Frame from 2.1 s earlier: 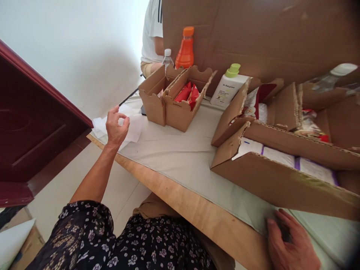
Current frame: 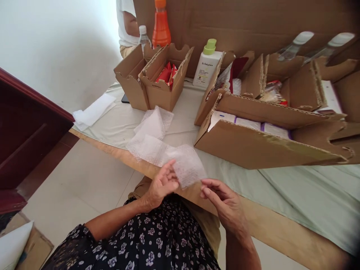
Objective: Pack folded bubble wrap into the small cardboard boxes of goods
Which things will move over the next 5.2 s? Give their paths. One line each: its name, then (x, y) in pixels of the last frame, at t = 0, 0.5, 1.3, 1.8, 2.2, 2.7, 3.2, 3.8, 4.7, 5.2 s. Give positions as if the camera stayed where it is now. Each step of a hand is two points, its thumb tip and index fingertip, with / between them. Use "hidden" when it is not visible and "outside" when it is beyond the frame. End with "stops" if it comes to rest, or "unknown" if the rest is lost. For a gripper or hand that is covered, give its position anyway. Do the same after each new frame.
wide bubble wrap sheet: (175, 160) (114, 115) (130, 139) (146, 162) (201, 182) (204, 176) (214, 199) (203, 184) (211, 187) (206, 182)
long bubble wrap strip: (151, 129) (144, 133) (149, 137) (139, 122) stops
left hand: (179, 184)/(177, 162) (97, 120)/(93, 111) unknown
right hand: (203, 185)/(200, 181) (165, 130)/(155, 120) (165, 129)/(160, 127) (180, 124)/(158, 123) (234, 178)/(231, 170) (230, 193)/(221, 187) (263, 197)/(258, 195) (205, 193)/(210, 176) (241, 208)/(232, 206) (231, 191)/(238, 185)

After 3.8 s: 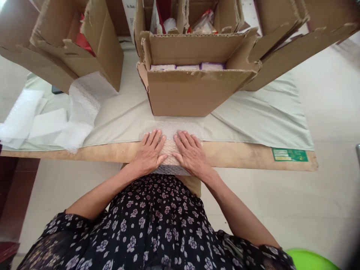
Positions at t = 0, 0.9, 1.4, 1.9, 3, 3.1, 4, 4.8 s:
wide bubble wrap sheet: (170, 144) (175, 144) (173, 141) (176, 141) (174, 140) (173, 138) (177, 148) (180, 149)
left hand: (167, 154)/(166, 137) (153, 152)/(154, 150) (150, 143)/(148, 147) (157, 148)/(161, 135) (175, 161)/(178, 144) (175, 161)/(178, 144) (157, 144)/(157, 140) (154, 150)/(161, 145)
right hand: (174, 151)/(175, 135) (201, 149)/(197, 151) (194, 139)/(200, 132) (195, 138)/(202, 131) (185, 158)/(186, 139) (179, 157)/(178, 139) (201, 144)/(202, 144) (206, 152)/(199, 150)

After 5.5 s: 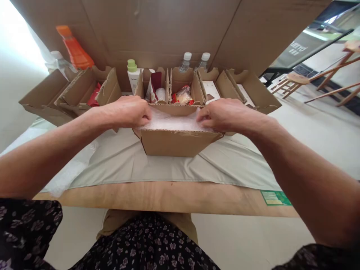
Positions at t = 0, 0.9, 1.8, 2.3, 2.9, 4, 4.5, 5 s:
wide bubble wrap sheet: (174, 121) (179, 125) (123, 92) stops
long bubble wrap strip: (76, 164) (76, 164) (76, 164) (76, 164) (76, 164) (76, 164) (80, 144) (75, 150)
cardboard box of purple-and-white packs: (175, 133) (175, 133) (181, 127) (125, 149) (98, 141) (120, 101) stops
cardboard box of red snack bags: (93, 92) (93, 92) (93, 92) (93, 92) (93, 92) (93, 92) (93, 92) (91, 102)
left hand: (146, 119)/(140, 124) (155, 123)/(160, 127) (149, 143)/(140, 122) (107, 174)/(98, 157) (128, 198)/(96, 179) (146, 142)/(136, 129) (89, 147)/(86, 137) unknown
right hand: (203, 123)/(201, 125) (198, 121)/(193, 126) (214, 142)/(209, 136) (160, 149)/(163, 129) (120, 131)/(129, 111) (144, 137)/(140, 134) (111, 131)/(104, 127) (78, 112)/(81, 119)

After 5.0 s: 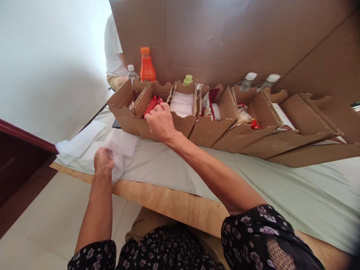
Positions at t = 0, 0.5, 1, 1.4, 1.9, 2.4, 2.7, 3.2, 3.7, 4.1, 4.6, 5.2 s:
long bubble wrap strip: (132, 149) (130, 154) (126, 160) (126, 160) (127, 155) (194, 192) (223, 208) (205, 200) (209, 194) (201, 192) (197, 192) (190, 204)
cardboard box of red snack bags: (153, 110) (177, 160) (225, 155) (232, 150) stops
right hand: (147, 117)/(144, 123) (228, 164)/(217, 169) (289, 153)/(274, 151) (250, 196)/(244, 184) (208, 196)/(201, 186) (213, 196)/(200, 185) (278, 214)/(270, 207) (247, 200)/(244, 185) (224, 196)/(220, 181) (241, 215)/(240, 198) (240, 195)/(243, 193) (230, 232)/(233, 206)

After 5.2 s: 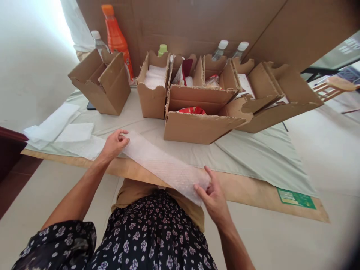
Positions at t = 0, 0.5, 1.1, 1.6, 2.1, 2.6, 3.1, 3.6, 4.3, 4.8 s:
long bubble wrap strip: (163, 167) (153, 166) (144, 145) (144, 147) (143, 146) (141, 144) (147, 149) (150, 153) (148, 156) (181, 172)
left hand: (128, 139)/(128, 135) (145, 145)/(147, 137) (141, 164)/(135, 149) (140, 159)/(134, 146) (143, 173)/(144, 163) (137, 161)/(139, 156) (138, 164)/(141, 160) (141, 161)/(143, 156) (145, 161)/(147, 154) (171, 170)/(176, 153)
right hand: (194, 183)/(202, 166) (164, 201)/(159, 191) (150, 154)/(151, 143) (158, 170)/(152, 166) (157, 168)/(150, 167) (154, 167)/(147, 164) (153, 161)/(147, 159) (153, 161)/(149, 157) (152, 161)/(150, 157) (189, 169)/(186, 165)

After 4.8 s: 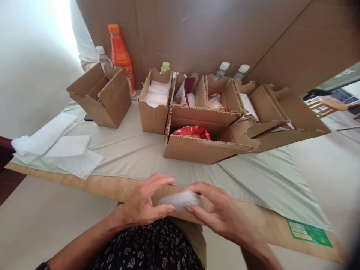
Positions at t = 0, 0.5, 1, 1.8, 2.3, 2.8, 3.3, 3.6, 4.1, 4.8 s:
long bubble wrap strip: (180, 201) (227, 128) (216, 132) (127, 147) (127, 147) (127, 147) (127, 147) (127, 147) (127, 147) hidden
cardboard box of red snack bags: (202, 138) (210, 135) (208, 133) (225, 122) (171, 150) (133, 148) (120, 136) (121, 129) (125, 102) (132, 93)
left hand: (169, 200)/(175, 181) (176, 145)/(191, 139) (177, 146)/(194, 134) (185, 159)/(176, 132) (138, 163)/(134, 151) (107, 146)/(107, 136) (91, 159)/(109, 141) (107, 164)/(111, 147) (119, 123)/(116, 120) (95, 107)/(88, 92)
right hand: (190, 202)/(186, 197) (230, 133)/(234, 130) (212, 129)/(232, 134) (248, 160)/(251, 162) (197, 183)/(199, 178) (163, 179)/(167, 161) (144, 163)/(140, 147) (141, 159)/(139, 143) (145, 152)/(142, 141) (144, 151)/(140, 145)

